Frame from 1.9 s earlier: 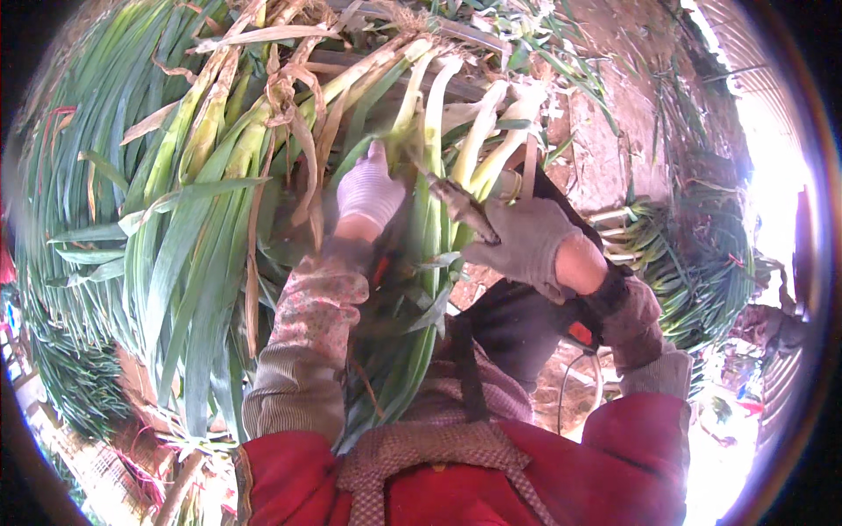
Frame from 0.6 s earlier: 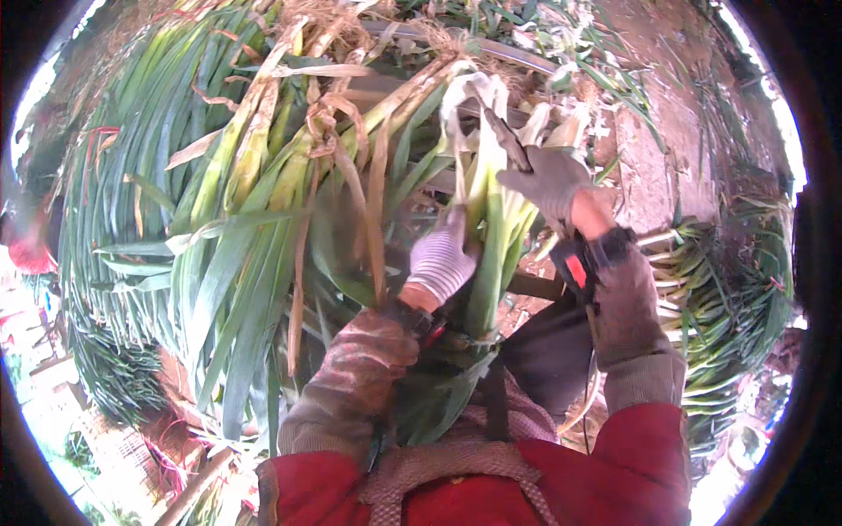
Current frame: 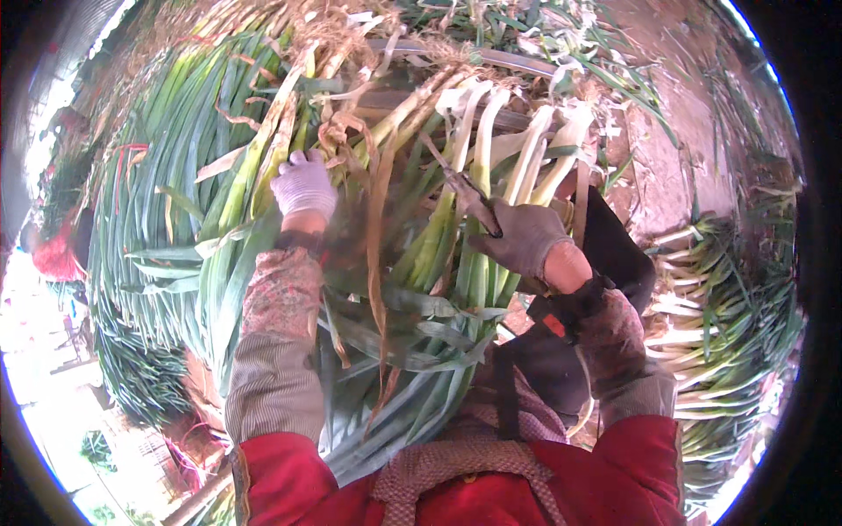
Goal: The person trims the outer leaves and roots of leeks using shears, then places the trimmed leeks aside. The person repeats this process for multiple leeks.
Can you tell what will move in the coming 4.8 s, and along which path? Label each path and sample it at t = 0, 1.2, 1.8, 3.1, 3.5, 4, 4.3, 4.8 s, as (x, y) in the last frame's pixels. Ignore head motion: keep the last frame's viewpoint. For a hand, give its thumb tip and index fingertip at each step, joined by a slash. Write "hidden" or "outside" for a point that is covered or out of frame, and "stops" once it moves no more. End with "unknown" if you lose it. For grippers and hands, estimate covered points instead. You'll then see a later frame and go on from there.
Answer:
metal shears-like trimming tool: (471, 200) (459, 221) (470, 168) (463, 120) (459, 136) (534, 148) (526, 163) (504, 140)
bunch of thick leeks: (303, 171) (373, 190) (385, 181) (398, 169) (391, 170) (435, 166) (456, 204) (437, 213)
left hand: (321, 182)/(310, 160) (390, 207)/(369, 186) (404, 203)/(370, 155) (404, 218)/(389, 175) (397, 208)/(372, 170) (449, 179)/(425, 147) (455, 228)/(444, 198) (421, 215)/(437, 205)
right hand: (477, 241)/(502, 223) (472, 260)/(502, 246) (475, 211)/(494, 210) (458, 138)/(485, 138) (458, 170)/(479, 160) (514, 186)/(546, 188) (516, 196)/(547, 192) (498, 170)/(526, 171)

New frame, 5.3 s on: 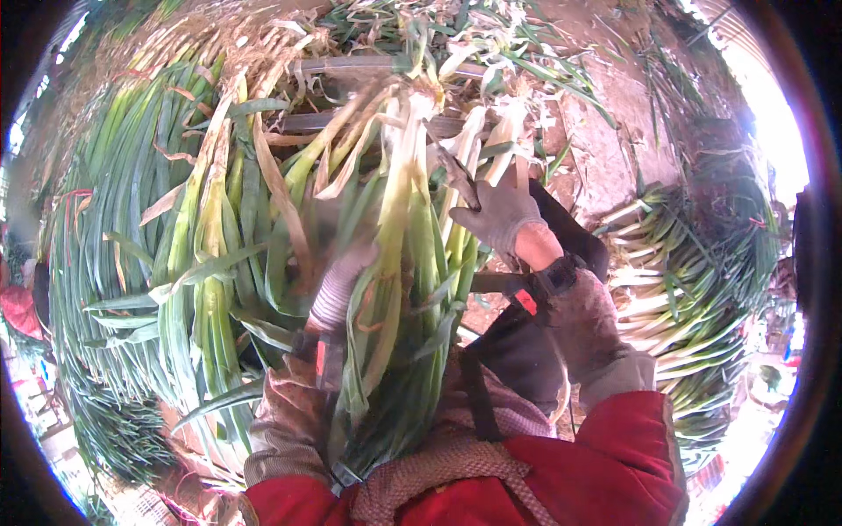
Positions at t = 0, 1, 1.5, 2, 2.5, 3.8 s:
metal shears-like trimming tool: (458, 178) (423, 187) (353, 205) (349, 167) (351, 174) (362, 123)
bunch of thick leeks: (391, 243) (405, 252) (355, 222) stops
leek with long pale stalk: (301, 168) (301, 168) (292, 176) (289, 155) (298, 156) (299, 185)
left hand: (371, 243)/(388, 230) (403, 236)/(404, 229) (291, 193)/(276, 183) (298, 175)/(280, 166) (307, 174)/(288, 169) (307, 198)/(284, 188)
right hand: (458, 201)/(486, 197) (436, 232)/(468, 210) (372, 236)/(406, 217) (362, 195)/(389, 189) (366, 209)/(392, 194) (361, 150)/(395, 148)

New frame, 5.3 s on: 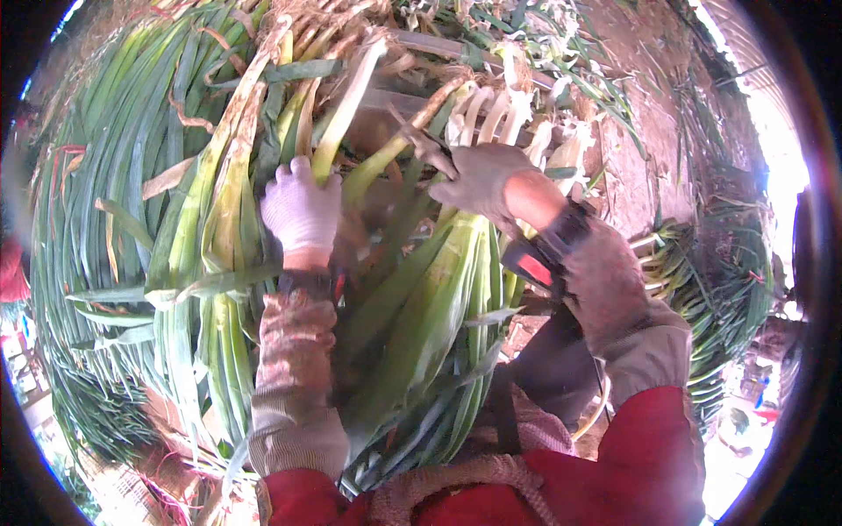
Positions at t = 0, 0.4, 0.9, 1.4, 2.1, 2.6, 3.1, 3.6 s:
metal shears-like trimming tool: (429, 150) (429, 232) (440, 196) (472, 124) (481, 130) (503, 149) (631, 185) hidden
leek with yellow-green stalk: (363, 174) (363, 174) (362, 163) (364, 159) (380, 161) (382, 159) stops
left hand: (332, 181)/(305, 169) (333, 192)/(308, 155) (363, 190)/(358, 187) (359, 177)/(354, 169) (377, 185)/(365, 169) (388, 174)/(368, 151) (390, 172)/(371, 147) (388, 163)/(374, 140)
right hand: (441, 194)/(469, 184) (453, 275)/(487, 262) (458, 239)/(485, 229) (472, 154)/(502, 158) (478, 168)/(503, 168) (506, 183)/(524, 181) (615, 204)/(622, 200) (631, 219)/(627, 211)

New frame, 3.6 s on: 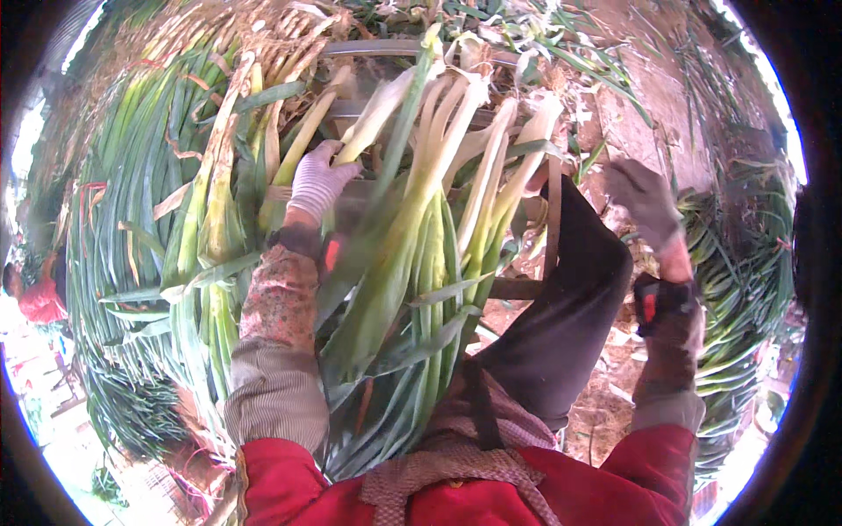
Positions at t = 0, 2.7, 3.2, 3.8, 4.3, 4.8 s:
leek with long pale stalk: (286, 171) (343, 153) (305, 135) hidden hidden hidden
leek with yellow-green stalk: (346, 155) (365, 152) (329, 140) outside hidden outside
left hand: (352, 163)/(341, 146) (339, 189)/(307, 146) (321, 177)/(281, 128) (277, 260)/(281, 218) (437, 305)/(430, 259) (190, 432)/(121, 358)
right hand: (607, 183)/(604, 176) (367, 114)/(358, 107) (314, 129)/(321, 115) unknown

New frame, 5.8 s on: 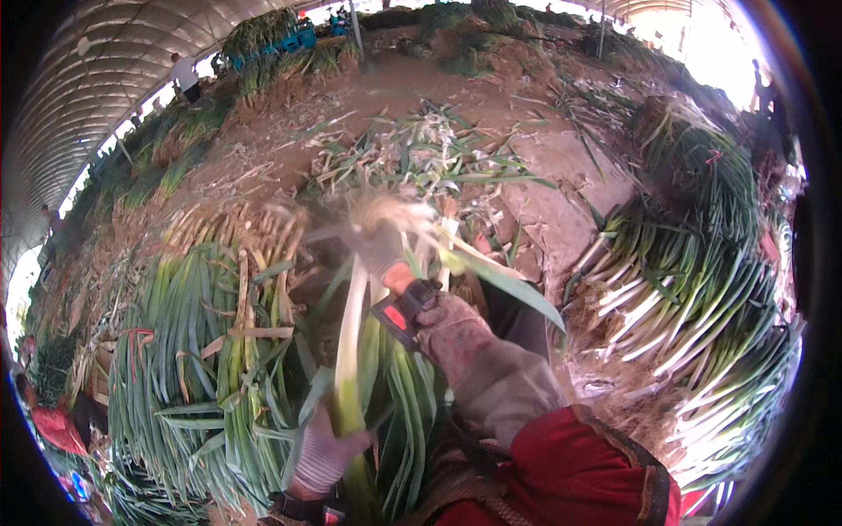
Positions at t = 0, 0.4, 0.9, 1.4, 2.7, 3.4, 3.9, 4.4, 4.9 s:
bunch of thick leeks: (395, 348) (395, 348) (395, 348) (395, 348) (395, 348) (395, 348) (372, 318) (365, 330) (364, 321)
leek with long pale stalk: (347, 388) (351, 434) (319, 464) (347, 437) (716, 370) hidden hidden hidden hidden
leek with yellow-green stalk: (343, 384) (359, 406) (325, 442) (356, 439) (720, 380) hidden hidden hidden hidden
left hand: (372, 433)/(340, 390) (373, 473)/(347, 429) (350, 499)/(328, 468) (362, 470)/(327, 425) (329, 379)/(314, 352) (317, 378)/(300, 378) (378, 339)/(357, 323) (361, 329)/(356, 330) (355, 317)/(359, 318)
right hand: (352, 232)/(366, 237) (366, 223)/(376, 219) (394, 223)/(417, 214) (401, 379)/(381, 361) (679, 376)/(680, 380) (470, 308)/(472, 298) (408, 275)/(403, 270) (385, 322)/(402, 302) (361, 341)/(380, 315)

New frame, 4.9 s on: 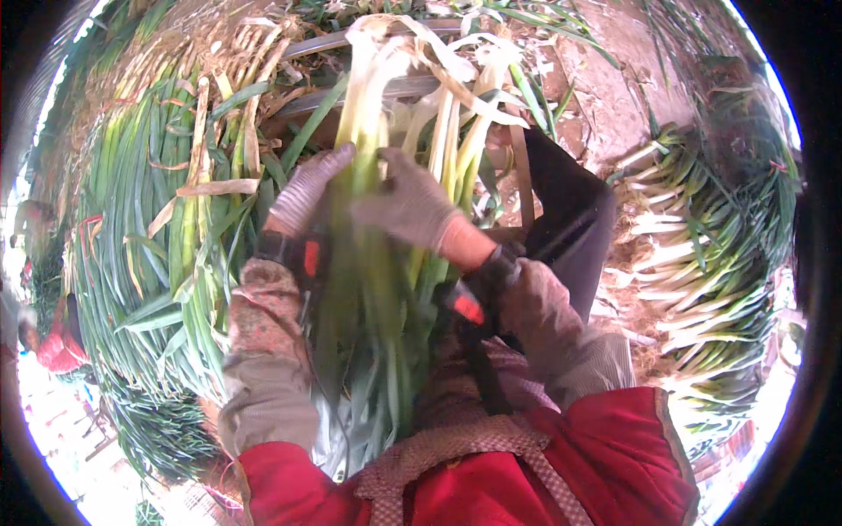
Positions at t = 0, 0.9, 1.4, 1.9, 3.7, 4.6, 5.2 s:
bunch of thick leeks: (358, 184) (339, 208) (340, 223) (304, 212) (333, 221) (379, 185) (390, 182)
pair of peeled leeks: (454, 178) (436, 175) (436, 154) (436, 154) (436, 154) (434, 156) (437, 132)
left hand: (346, 162)/(352, 160) (350, 189)/(335, 172) (353, 220)/(333, 188) (320, 195)/(299, 180) (343, 203)/(328, 199) (388, 162)/(373, 160) (379, 158)/(384, 143)
right hand: (351, 207)/(382, 164) (451, 151)/(449, 154) (357, 162)/(352, 172) (380, 43)/(381, 24) (531, 12)/(532, 6) (428, 132)/(440, 130) (425, 122)/(426, 123)

